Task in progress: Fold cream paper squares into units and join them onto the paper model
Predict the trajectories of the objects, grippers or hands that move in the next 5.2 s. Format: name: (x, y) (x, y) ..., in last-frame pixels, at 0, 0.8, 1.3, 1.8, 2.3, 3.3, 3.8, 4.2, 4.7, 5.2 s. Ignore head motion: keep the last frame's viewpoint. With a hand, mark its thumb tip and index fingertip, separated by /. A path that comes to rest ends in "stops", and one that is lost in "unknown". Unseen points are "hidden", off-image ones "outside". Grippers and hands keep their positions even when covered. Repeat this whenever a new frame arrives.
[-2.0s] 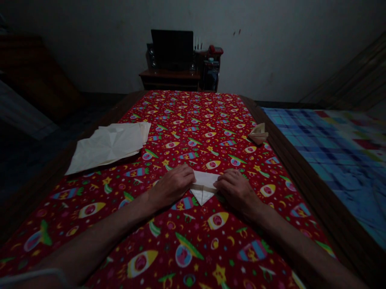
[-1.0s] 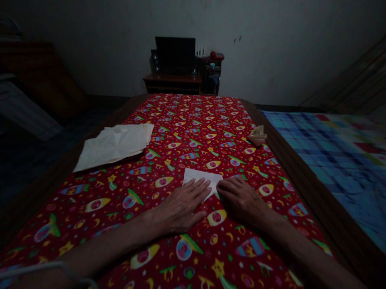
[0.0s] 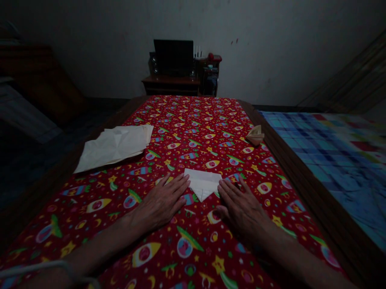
cream paper being folded: (203, 184) (204, 179) (206, 161) (204, 180) (202, 182) (201, 186) (205, 186) (206, 186) (202, 187) (202, 186)
left hand: (185, 200)/(193, 183) (180, 184)/(189, 177) (197, 175)/(193, 155) (197, 178)/(203, 165) (196, 177)/(203, 164) (181, 184)/(184, 184) (188, 191)/(202, 183) (196, 204)/(205, 185) (192, 207)/(202, 186) (178, 203)/(190, 188)
right hand: (217, 205)/(217, 188) (202, 201)/(195, 186) (216, 163)/(214, 162) (220, 171)/(218, 172) (211, 176)/(211, 171) (218, 185)/(214, 183) (217, 184)/(213, 183) (218, 183)/(214, 183) (209, 206)/(204, 182) (216, 200)/(211, 182)

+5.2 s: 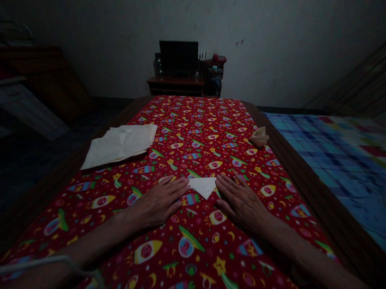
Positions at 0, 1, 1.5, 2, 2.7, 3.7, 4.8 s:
cream paper being folded: (204, 186) (203, 186) (203, 185) (201, 181) (200, 172) (207, 185) (204, 185)
left hand: (180, 202)/(192, 188) (196, 184)/(191, 182) (193, 181)/(192, 181) (190, 169)/(190, 168) (204, 176)/(206, 181) (205, 184)/(203, 190) (193, 182)/(205, 176)
right hand: (218, 201)/(214, 183) (216, 191)/(210, 187) (212, 183)/(209, 175) (214, 178)/(213, 181) (212, 180)/(204, 179) (211, 184)/(210, 186) (216, 185)/(208, 179)

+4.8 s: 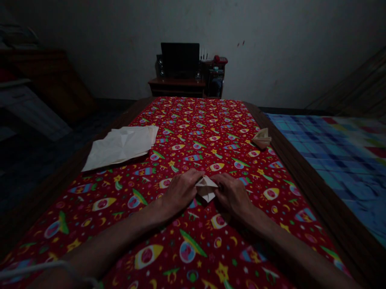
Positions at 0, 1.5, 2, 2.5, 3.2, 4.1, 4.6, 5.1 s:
left hand: (195, 185)/(207, 178) (196, 186)/(208, 177) (206, 186)/(210, 184) (205, 189)/(210, 188) (203, 196)/(207, 192) (188, 203)/(210, 185) (191, 199)/(210, 185) (192, 198)/(210, 184)
right hand: (218, 187)/(210, 182) (217, 186)/(209, 179) (217, 186)/(211, 181) (217, 188)/(211, 180) (223, 198)/(215, 188) (221, 195)/(214, 189) (229, 198)/(215, 186) (226, 193)/(212, 183)

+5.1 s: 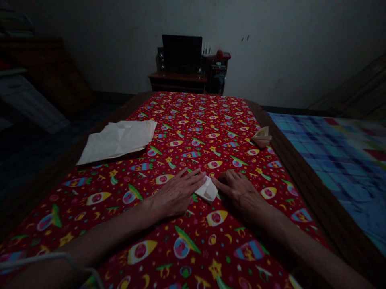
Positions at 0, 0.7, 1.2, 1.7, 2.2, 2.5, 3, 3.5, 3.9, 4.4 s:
left hand: (189, 195)/(208, 181) (182, 199)/(199, 190) (197, 203)/(208, 200) (204, 198)/(204, 187) (203, 195)/(208, 192) (201, 188)/(197, 192) (199, 186)/(191, 188) (199, 190)/(210, 180) (203, 197)/(210, 183) (201, 200)/(208, 184)
right hand: (223, 191)/(209, 180) (224, 196)/(213, 185) (221, 199)/(211, 192) (217, 196)/(210, 190) (217, 193)/(211, 190) (214, 183)/(215, 187) (213, 182)/(217, 186) (212, 181)/(216, 184) (212, 182)/(211, 182) (221, 196)/(213, 183)

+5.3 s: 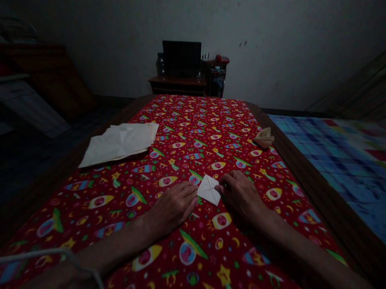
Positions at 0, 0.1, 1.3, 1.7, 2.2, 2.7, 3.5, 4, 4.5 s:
cream paper being folded: (209, 190) (210, 190) (199, 189) (200, 189) (201, 188) (200, 187) (196, 182) stops
left hand: (196, 200)/(202, 195) (196, 199)/(202, 195) (193, 182)/(193, 179) (196, 194)/(197, 192) (196, 193)/(196, 195) (197, 197)/(197, 194) (192, 190)/(189, 194) (190, 187)/(186, 191) (188, 187)/(183, 190)
right hand: (218, 186)/(220, 184) (218, 186)/(220, 184) (210, 188)/(207, 190) (209, 196)/(205, 198) (208, 203)/(198, 203) (206, 207)/(202, 199) (205, 185)/(204, 189) (204, 182)/(208, 188) (205, 182)/(209, 187)

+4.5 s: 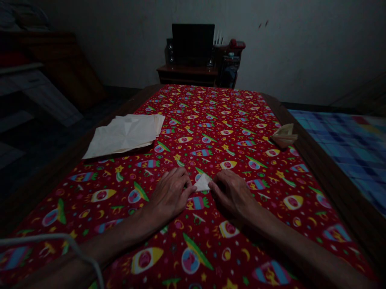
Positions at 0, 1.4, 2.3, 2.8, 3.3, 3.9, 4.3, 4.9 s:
cream paper being folded: (203, 184) (206, 184) (204, 184) (199, 183) (201, 180) (204, 178) (207, 174) (208, 177)
left hand: (194, 187)/(188, 190) (187, 204)/(203, 191) (183, 203)/(195, 192) (200, 191)/(205, 168) (201, 186)/(206, 173) (206, 181)/(214, 173) (199, 178)/(213, 167) (197, 175)/(208, 168)
right hand: (212, 183)/(216, 189) (223, 206)/(214, 190) (221, 212)/(214, 192) (212, 191)/(206, 183) (213, 186)/(204, 186) (213, 181)/(209, 178) (218, 178)/(215, 175) (217, 178)/(215, 181)

